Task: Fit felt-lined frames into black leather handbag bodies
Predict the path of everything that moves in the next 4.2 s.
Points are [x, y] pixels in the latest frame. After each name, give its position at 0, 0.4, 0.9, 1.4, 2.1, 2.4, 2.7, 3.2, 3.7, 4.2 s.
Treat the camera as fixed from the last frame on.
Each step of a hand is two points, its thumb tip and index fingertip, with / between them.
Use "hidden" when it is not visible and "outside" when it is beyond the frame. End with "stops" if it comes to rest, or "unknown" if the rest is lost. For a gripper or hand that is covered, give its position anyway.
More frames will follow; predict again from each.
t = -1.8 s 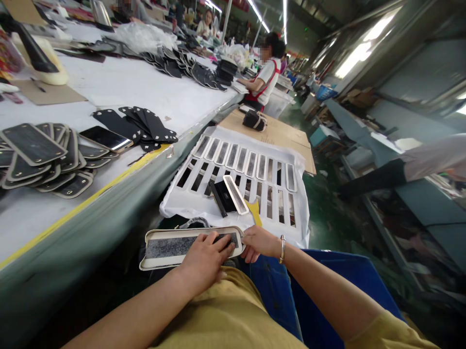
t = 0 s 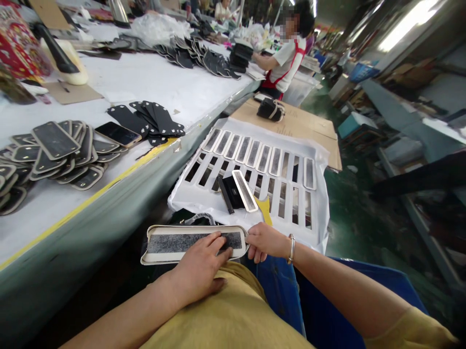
black handbag body with felt-lined frame: [191, 242] [186, 242] [187, 242] [189, 242] [190, 242] [191, 243] [191, 244] [199, 247] [197, 243] [194, 244]
left hand: [226, 283]/[233, 252] [225, 281]/[231, 253] [225, 285]/[232, 253] [227, 284]/[233, 253] [228, 280]/[234, 252] [232, 281]/[234, 253] [232, 284]/[234, 254] [147, 229]/[163, 220] [148, 243]/[135, 244] [149, 235]/[150, 229]
right hand: [247, 242]/[251, 248] [244, 230]/[245, 249] [243, 233]/[246, 249] [249, 239]/[248, 245] [242, 241]/[250, 247] [236, 241]/[249, 247] [245, 229]/[249, 249] [236, 242]/[245, 251] [231, 240]/[242, 248] [240, 237]/[244, 234]

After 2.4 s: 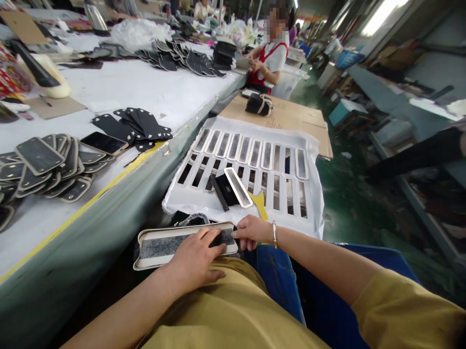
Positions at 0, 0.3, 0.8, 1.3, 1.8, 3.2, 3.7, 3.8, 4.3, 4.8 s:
black handbag body with felt-lined frame: [182, 242] [182, 243] [191, 246] [188, 242] [186, 243] [188, 251] [191, 249] [191, 248] [197, 247] [195, 252]
left hand: [224, 275]/[225, 248] [224, 278]/[225, 249] [128, 231]/[147, 221] [138, 246]/[126, 249] [139, 239]/[141, 233] [153, 240]/[164, 236] [150, 235]/[160, 235] [150, 235]/[160, 235] [150, 244]/[152, 235] [149, 247]/[162, 241]
right hand: [227, 236]/[240, 240] [235, 224]/[240, 242] [227, 237]/[236, 245] [222, 235]/[234, 243] [231, 232]/[235, 229] unknown

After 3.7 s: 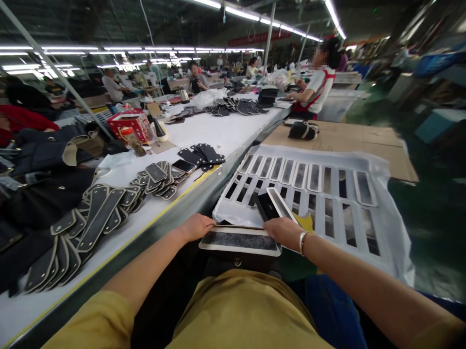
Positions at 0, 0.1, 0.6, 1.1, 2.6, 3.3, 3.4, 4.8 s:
black handbag body with felt-lined frame: [240, 243] [240, 243] [245, 242] [243, 245] [247, 247] [248, 248] [249, 247] [241, 241]
left hand: [213, 225]/[218, 227] [213, 225]/[218, 228] [213, 231]/[213, 226] [213, 232]/[220, 231] [259, 236]/[261, 238] [264, 233]/[256, 240] [264, 232]/[255, 240] [243, 229]/[248, 228]
right hand: [267, 228]/[267, 231] [266, 227]/[268, 231] [271, 230]/[267, 232] [273, 228]/[268, 232] [278, 235]/[271, 236] [274, 238]/[271, 239] [274, 238]/[272, 239] [260, 233]/[251, 227]

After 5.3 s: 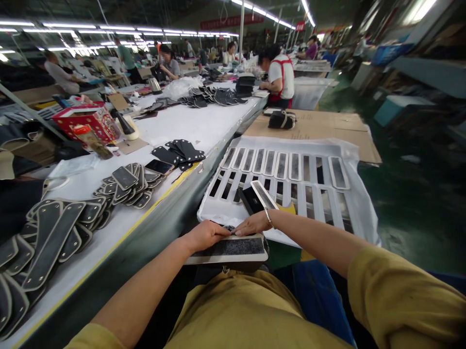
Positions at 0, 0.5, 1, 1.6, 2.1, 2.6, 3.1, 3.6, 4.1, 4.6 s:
black handbag body with felt-lined frame: [228, 248] [224, 248] [223, 248] [222, 252] [221, 248] [219, 249] [219, 247] [223, 245] [221, 238] [222, 242]
left hand: [223, 237]/[233, 237] [208, 235]/[216, 230] [205, 237]/[212, 233] [202, 239]/[211, 235] [190, 237]/[199, 232] [188, 238]/[197, 233] [184, 236]/[189, 234] [187, 234]/[193, 234] [228, 256]/[233, 248] [243, 264]/[248, 259]
right hand: [237, 237]/[231, 236] [230, 235]/[224, 235] [227, 234]/[223, 238] [210, 238]/[210, 239] [206, 232]/[206, 236] [196, 233]/[206, 243] [185, 232]/[195, 244] [219, 232]/[212, 231] [265, 229]/[257, 222] [264, 258]/[260, 259]

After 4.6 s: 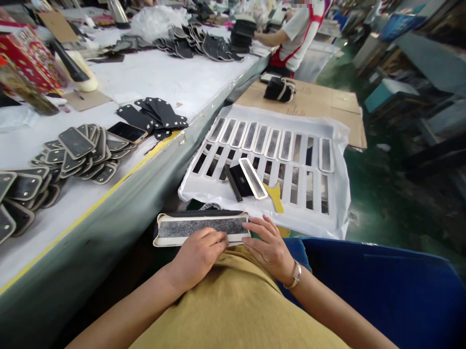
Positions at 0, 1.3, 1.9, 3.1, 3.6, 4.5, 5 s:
left hand: [225, 249]/[230, 243] [228, 250]/[229, 246] [228, 243]/[227, 246] [201, 246]/[201, 249] [198, 241]/[199, 247] [171, 240]/[174, 244] [164, 240]/[171, 235]
right hand: [248, 243]/[243, 243] [248, 244]/[246, 247] [247, 240]/[249, 244] [233, 265]/[225, 246] [222, 259]/[215, 241] [196, 252]/[195, 230] [172, 255]/[172, 223]

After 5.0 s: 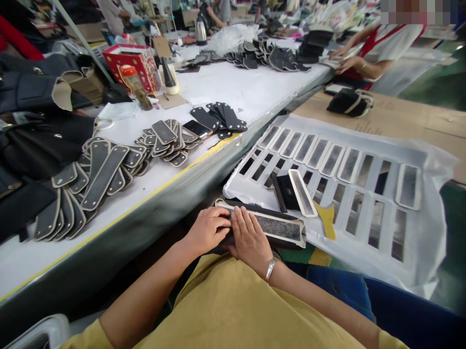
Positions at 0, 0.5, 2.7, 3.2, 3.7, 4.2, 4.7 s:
yellow plastic scraper: [326, 219] [326, 219] [326, 219] [327, 215] [337, 222] [351, 233] [302, 245]
left hand: [225, 227]/[231, 225] [214, 225]/[215, 228] [265, 244]/[278, 218] [267, 240]/[279, 217] [279, 246]/[285, 216] [296, 251]/[291, 220] [296, 237]/[296, 220]
right hand: [225, 244]/[232, 214] [221, 246]/[226, 215] [333, 254]/[328, 260] [333, 216]/[335, 217] unknown

